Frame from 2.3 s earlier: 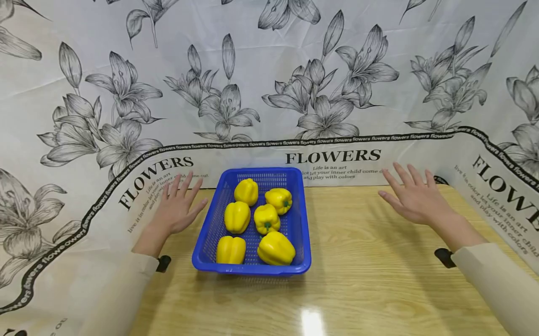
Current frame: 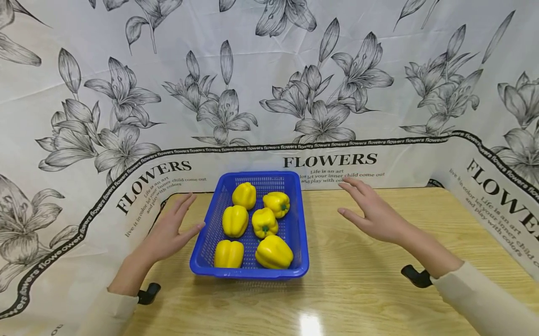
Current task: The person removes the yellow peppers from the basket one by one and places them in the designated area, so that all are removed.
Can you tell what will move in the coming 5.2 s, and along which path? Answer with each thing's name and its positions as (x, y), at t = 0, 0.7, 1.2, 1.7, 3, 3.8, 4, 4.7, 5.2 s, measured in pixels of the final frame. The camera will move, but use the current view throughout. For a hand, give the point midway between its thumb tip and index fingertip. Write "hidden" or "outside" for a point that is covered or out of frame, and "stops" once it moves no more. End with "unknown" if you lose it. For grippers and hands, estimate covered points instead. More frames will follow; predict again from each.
yellow bell pepper: (274, 252) (274, 252) (274, 252) (274, 252) (270, 252) (266, 250) (265, 249) (262, 238) (275, 222)
left hand: (209, 208) (219, 221) (221, 229) (223, 234) (224, 239) unknown
right hand: (346, 195) (317, 209) (293, 221) (279, 231) (272, 249) (270, 242) (270, 242) (274, 226) (290, 212)

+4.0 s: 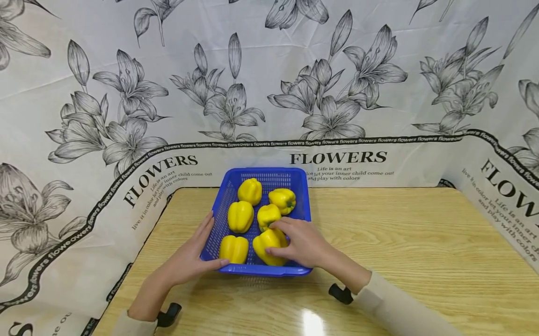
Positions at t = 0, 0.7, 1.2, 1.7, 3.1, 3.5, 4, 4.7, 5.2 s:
yellow bell pepper: (270, 246) (267, 235) (282, 219) (295, 209) (322, 191) (328, 188) (329, 191) (329, 195) (329, 197)
right hand: (275, 239) (280, 224) (296, 209) (308, 199) (335, 181) (340, 178) (342, 179) (342, 183) (344, 184)

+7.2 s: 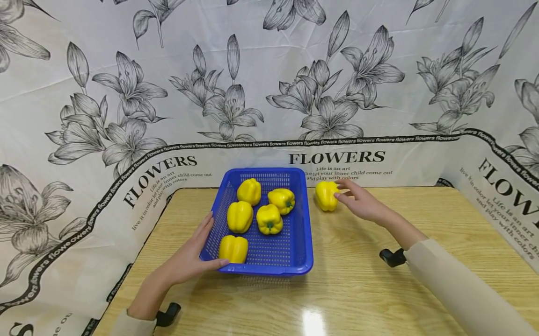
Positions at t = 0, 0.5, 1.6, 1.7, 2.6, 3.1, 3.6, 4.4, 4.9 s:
right hand: (341, 187) (336, 189) (292, 222) (287, 225) (249, 234) (242, 237) (239, 239) stops

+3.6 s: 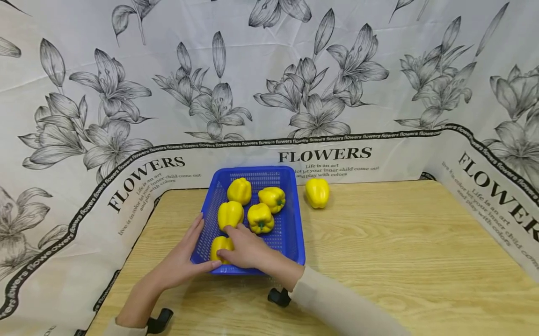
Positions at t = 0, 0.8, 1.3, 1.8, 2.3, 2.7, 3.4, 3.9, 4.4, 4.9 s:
yellow bell pepper: (224, 251) (223, 251) (222, 250) (222, 251) (222, 250) (224, 243) (242, 227) (262, 216) (285, 207) (304, 199)
right hand: (230, 239) (229, 243) (230, 242) (231, 247) (232, 246) (234, 235) (252, 219) (273, 208) (296, 200) (313, 193)

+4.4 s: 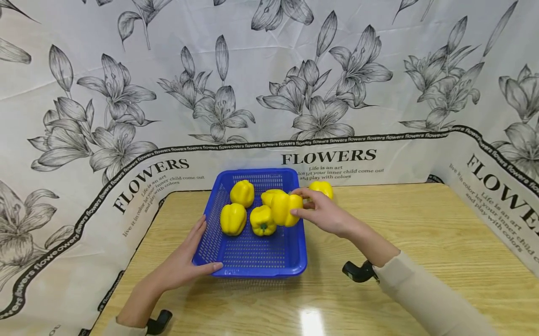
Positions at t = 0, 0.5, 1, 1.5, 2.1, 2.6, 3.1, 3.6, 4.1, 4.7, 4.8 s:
yellow bell pepper: (287, 209) (306, 202) (328, 192) (346, 187) (348, 196) stops
right hand: (298, 202) (316, 195) (339, 184) (355, 181) (357, 189) (359, 185) (361, 184) (369, 184) (363, 183) (330, 198) (322, 201)

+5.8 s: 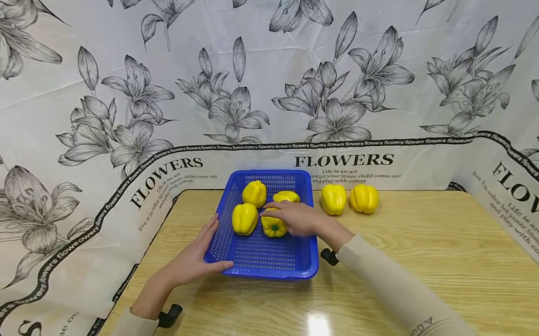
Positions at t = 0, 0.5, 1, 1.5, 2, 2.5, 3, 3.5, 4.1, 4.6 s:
yellow bell pepper: (274, 223) (273, 230) (275, 232) (271, 222) (272, 213) (280, 197) (305, 190) (325, 193) (353, 186) (376, 182)
right hand: (282, 217) (280, 227) (279, 229) (277, 218) (282, 208) (294, 189) (320, 182) (340, 185) (368, 177) (391, 174)

